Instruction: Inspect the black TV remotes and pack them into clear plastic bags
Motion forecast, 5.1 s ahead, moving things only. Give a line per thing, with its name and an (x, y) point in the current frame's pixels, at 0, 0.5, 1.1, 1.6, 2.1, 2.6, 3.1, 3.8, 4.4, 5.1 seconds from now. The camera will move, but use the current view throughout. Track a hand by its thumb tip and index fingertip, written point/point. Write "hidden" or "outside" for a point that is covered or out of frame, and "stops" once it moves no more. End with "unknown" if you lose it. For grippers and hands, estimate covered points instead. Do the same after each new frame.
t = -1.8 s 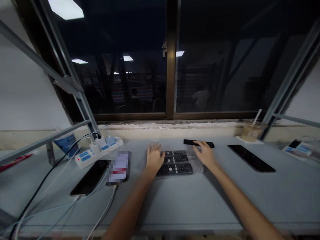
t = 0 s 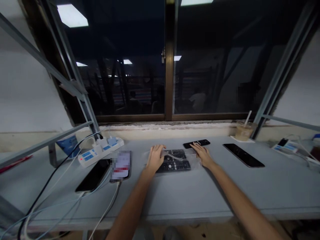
black TV remote: (197, 143) (196, 143) (196, 144) (196, 145) (198, 147) (196, 144) (190, 139) (187, 137) (189, 136) (187, 141)
clear plastic bag: (170, 156) (171, 154) (167, 152) (167, 152) (168, 153) (163, 152) (161, 153) stops
left hand: (160, 154)/(166, 150) (165, 156)/(169, 153) (161, 155)/(166, 153) (161, 154)/(167, 148) (164, 154)/(167, 154) (156, 154)/(163, 151) (161, 153)/(165, 151) (159, 155)/(165, 152) (165, 153)/(168, 153) (166, 152)/(164, 154)
right hand: (199, 155)/(190, 145) (196, 150)/(191, 144) (198, 152)/(191, 145) (197, 148)/(194, 144) (199, 148)/(204, 151) (198, 144)/(200, 141) (193, 143)/(191, 139) (195, 145)/(187, 143) (198, 143)/(190, 145) (193, 142)/(194, 138)

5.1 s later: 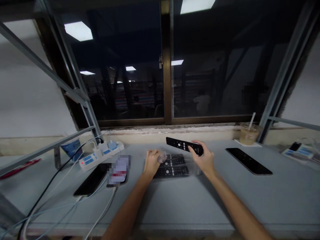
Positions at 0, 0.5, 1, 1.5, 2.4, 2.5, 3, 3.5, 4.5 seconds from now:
black TV remote: (185, 146) (184, 145) (191, 145) (186, 149) (184, 153) (185, 153) (177, 158) (170, 161) (167, 160)
clear plastic bag: (157, 157) (157, 158) (158, 158) (156, 158) (154, 161) (154, 161) (150, 162) (148, 158) (168, 160)
left hand: (164, 156)/(163, 159) (163, 158)/(165, 152) (163, 156)/(166, 155) (166, 157)/(165, 154) (166, 161)/(169, 155) (166, 162)/(170, 155) (166, 162)/(169, 158) (169, 162)/(172, 154) (175, 167)/(174, 154)
right hand: (191, 147)/(192, 143) (192, 151)/(185, 149) (200, 141)/(202, 137) (198, 145)/(199, 143) (197, 144)/(196, 146) (199, 144)/(197, 147) (187, 149)/(186, 153) (175, 162)/(170, 153) (179, 159)/(175, 152)

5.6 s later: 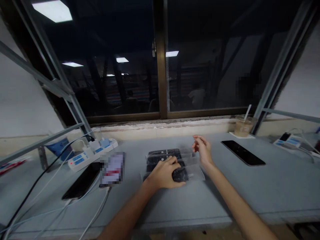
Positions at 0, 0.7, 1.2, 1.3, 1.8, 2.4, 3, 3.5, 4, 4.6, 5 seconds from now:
black TV remote: (166, 176) (169, 179) (169, 176) (169, 174) (167, 168) (167, 166) (167, 166) (167, 166) (167, 165) (166, 161) (155, 155)
black TV remote: (166, 167) (166, 167) (166, 167) (166, 167) (166, 160) (165, 157) (165, 157) (165, 157) (166, 157) (164, 154) (150, 152)
black remote in clear bag: (164, 159) (164, 159) (164, 159) (164, 159) (164, 159) (164, 159) (164, 159) (164, 159) (166, 156) (161, 151) (144, 150)
black remote in clear bag: (163, 153) (163, 153) (163, 153) (163, 153) (163, 153) (163, 153) (163, 153) (163, 153) (165, 149) (160, 146) (141, 148)
clear plastic bag: (173, 175) (176, 177) (175, 175) (175, 173) (172, 167) (172, 165) (172, 165) (172, 165) (173, 164) (171, 159) (159, 153)
clear plastic bag: (174, 165) (174, 165) (174, 165) (174, 165) (170, 159) (171, 156) (171, 156) (171, 156) (171, 156) (169, 153) (154, 149)
left hand: (185, 185)/(182, 171) (192, 189)/(194, 170) (184, 191)/(176, 157) (184, 188)/(176, 155) (173, 157)/(170, 147) (144, 154)/(142, 151) (144, 156)/(142, 151) (145, 152)/(144, 149) (174, 167)/(169, 149) (178, 169)/(166, 149) (165, 157)/(149, 147)
right hand: (196, 138)/(194, 138) (193, 139)/(192, 140) (191, 142)/(189, 142) (186, 145)/(184, 145) (175, 155)/(172, 153) (194, 153)/(189, 148) (193, 153)/(189, 148) unknown

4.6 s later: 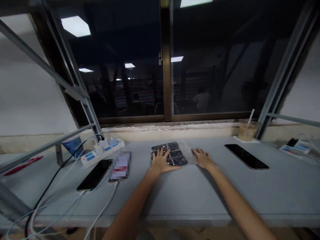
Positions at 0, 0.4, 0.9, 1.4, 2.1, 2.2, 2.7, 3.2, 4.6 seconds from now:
black TV remote: (170, 161) (159, 156) (151, 152) (160, 158) (160, 158) (161, 158) (162, 156) (163, 154) (167, 149)
black TV remote: (167, 155) (154, 152) (146, 151) (148, 152) stops
black remote in clear bag: (166, 149) (149, 149) (142, 149) stops
black remote in clear bag: (165, 145) (146, 147) (139, 147) stops
clear plastic bag: (174, 160) (163, 154) (154, 150) (166, 157) (166, 157) (167, 157) (167, 154) (167, 154) (165, 150)
clear plastic bag: (173, 153) (158, 149) (149, 148) (151, 149) stops
left hand: (181, 169)/(169, 149) (169, 157)/(154, 147) (157, 152)/(153, 146) (171, 160)/(168, 150) (172, 161)/(166, 154) (169, 160)/(166, 154) (169, 159)/(170, 150) (172, 158)/(173, 149) (167, 154)/(169, 144)
right hand: (195, 154)/(192, 150) (196, 154)/(193, 150) (195, 154)/(192, 150) (187, 153)/(185, 153) (187, 153)/(185, 154) (186, 152)/(184, 153) (183, 150)/(181, 153) (180, 154)/(179, 158) (182, 148)/(182, 152)

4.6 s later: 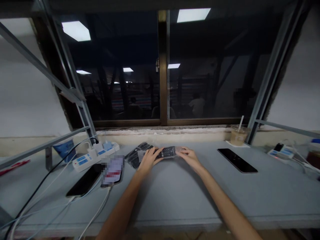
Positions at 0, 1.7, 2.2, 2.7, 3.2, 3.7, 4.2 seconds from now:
black TV remote: (162, 153) (193, 150) (192, 152) stops
black TV remote: (143, 157) (143, 157) (144, 157) (144, 156) (148, 154) (155, 159) (156, 161)
clear plastic bag: (160, 154) (160, 172) (162, 173) (158, 174) (159, 172) (161, 173) (161, 173)
clear plastic bag: (145, 155) (145, 155) (146, 154) (147, 154) (151, 151) (160, 157) (158, 159)
left hand: (162, 158)/(164, 148) (168, 173)/(167, 169) (156, 157)/(157, 155) (148, 159)/(148, 152) (150, 159)/(151, 148) (158, 162)/(161, 153) (161, 164)/(164, 156)
right hand: (176, 152)/(176, 156) (200, 149)/(206, 147) (187, 150)/(189, 148) (171, 173)/(171, 169) (171, 165)/(171, 162) (179, 151)/(178, 151) (175, 156)/(176, 159)

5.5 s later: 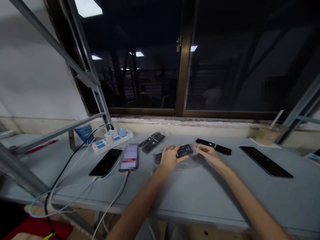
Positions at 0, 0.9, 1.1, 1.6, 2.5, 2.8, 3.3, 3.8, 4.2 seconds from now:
black TV remote: (174, 153) (184, 145) (197, 144) (208, 144) (206, 149) (208, 149) (211, 148) stops
clear plastic bag: (178, 153) (175, 147) (174, 150) (178, 154) (178, 163) stops
left hand: (187, 157)/(181, 149) (178, 152)/(176, 142) (181, 153)/(177, 145) (177, 149)/(178, 151) (189, 172)/(192, 163) (190, 172)/(193, 163) (189, 172)/(193, 163) (190, 171)/(193, 163) (192, 167)/(192, 158)
right hand: (195, 148)/(191, 146) (201, 142)/(198, 144) (214, 136)/(210, 140) (221, 142)/(220, 141) (213, 157)/(217, 152) (215, 156)/(219, 153) (213, 154)/(217, 146) (211, 151)/(208, 146) (211, 150)/(209, 145)

